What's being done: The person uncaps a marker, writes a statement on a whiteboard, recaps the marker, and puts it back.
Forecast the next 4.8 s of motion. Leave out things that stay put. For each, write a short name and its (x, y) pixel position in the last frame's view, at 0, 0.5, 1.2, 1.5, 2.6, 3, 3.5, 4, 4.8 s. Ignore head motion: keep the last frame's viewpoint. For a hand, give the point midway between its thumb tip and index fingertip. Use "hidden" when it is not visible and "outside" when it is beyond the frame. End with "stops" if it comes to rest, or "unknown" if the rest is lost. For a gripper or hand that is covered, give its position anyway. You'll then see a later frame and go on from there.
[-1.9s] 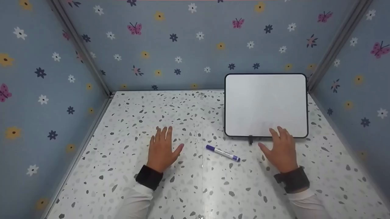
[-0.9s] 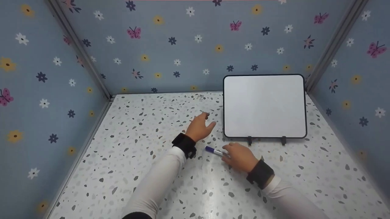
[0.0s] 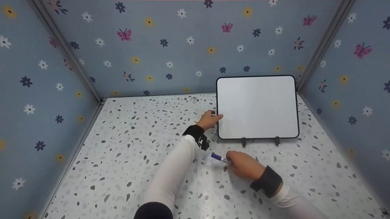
black-framed whiteboard: (257, 108) (258, 107) (257, 108) (255, 110) (226, 122) (219, 128) (216, 131) stops
white and blue marker: (227, 161) (238, 162) (242, 162) (244, 161) (247, 157) (242, 163) (234, 162) (229, 156) (220, 162)
blue marker cap: (216, 156) (227, 158) (231, 158) (233, 156) (237, 152) (230, 159) (221, 157) (216, 153) (211, 161)
left hand: (214, 111) (217, 114) (221, 119) (217, 120) (187, 132) (179, 139) (175, 141) (176, 131) (202, 163)
right hand: (224, 161) (234, 161) (237, 161) (238, 159) (241, 156) (235, 163) (228, 162) (223, 156) (215, 160)

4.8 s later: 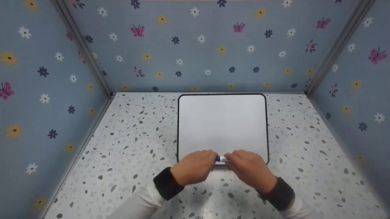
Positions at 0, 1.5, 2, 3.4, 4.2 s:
white and blue marker: (226, 159) (229, 162) (233, 160) (234, 159) (233, 152)
blue marker cap: (218, 158) (198, 151) (175, 138) (151, 146) (151, 146)
left hand: (208, 160) (192, 151) (171, 137) (146, 146) (146, 141)
right hand: (222, 157) (224, 162) (229, 159) stops

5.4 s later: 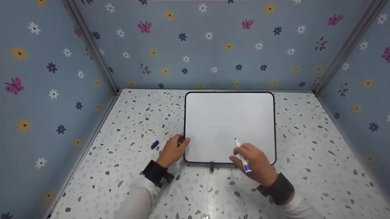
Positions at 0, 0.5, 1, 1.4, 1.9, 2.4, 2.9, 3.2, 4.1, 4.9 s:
white and blue marker: (243, 157) (232, 146) (217, 134) (210, 127) (204, 121) (202, 119) (202, 119) (202, 121) (201, 131) (203, 126)
left hand: (183, 136) (185, 141) (184, 141) (186, 143) stops
right hand: (228, 153) (218, 140) (203, 128) (198, 122) (193, 117) (190, 114) (191, 114) (190, 116) (190, 128) (191, 121)

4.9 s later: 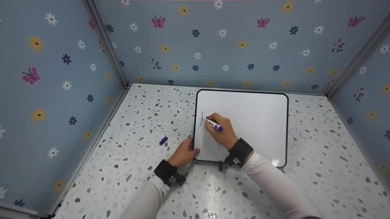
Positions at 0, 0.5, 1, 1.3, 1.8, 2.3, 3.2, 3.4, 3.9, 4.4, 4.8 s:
white and blue marker: (213, 125) (214, 124) (219, 124) (220, 124) (220, 120) (220, 118) (220, 127) (220, 129) (219, 131) (222, 128) (222, 128)
right hand: (202, 119) (203, 119) (207, 119) (208, 119) (209, 114) (208, 113) (208, 122) (208, 124) (208, 127) (211, 122) (211, 122)

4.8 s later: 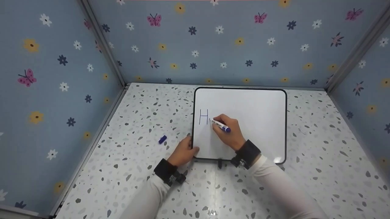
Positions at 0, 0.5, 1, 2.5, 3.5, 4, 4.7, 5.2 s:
white and blue marker: (221, 125) (223, 126) (226, 124) (224, 128) (229, 127) (230, 118) (228, 118) (228, 124)
right hand: (209, 120) (212, 121) (214, 119) (213, 125) (218, 121) (219, 112) (217, 113) (216, 117)

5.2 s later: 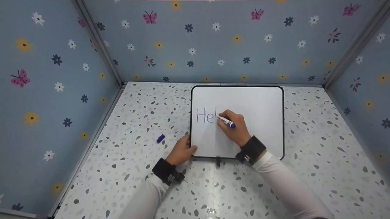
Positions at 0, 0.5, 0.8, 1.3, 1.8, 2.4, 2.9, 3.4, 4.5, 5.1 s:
white and blue marker: (226, 122) (226, 126) (227, 126) (231, 122) (232, 115) (232, 117) (231, 121) (231, 125) (237, 122) (236, 124)
right hand: (214, 115) (215, 121) (216, 122) (219, 117) (220, 109) (219, 111) (220, 117) (220, 121) (225, 116) (223, 119)

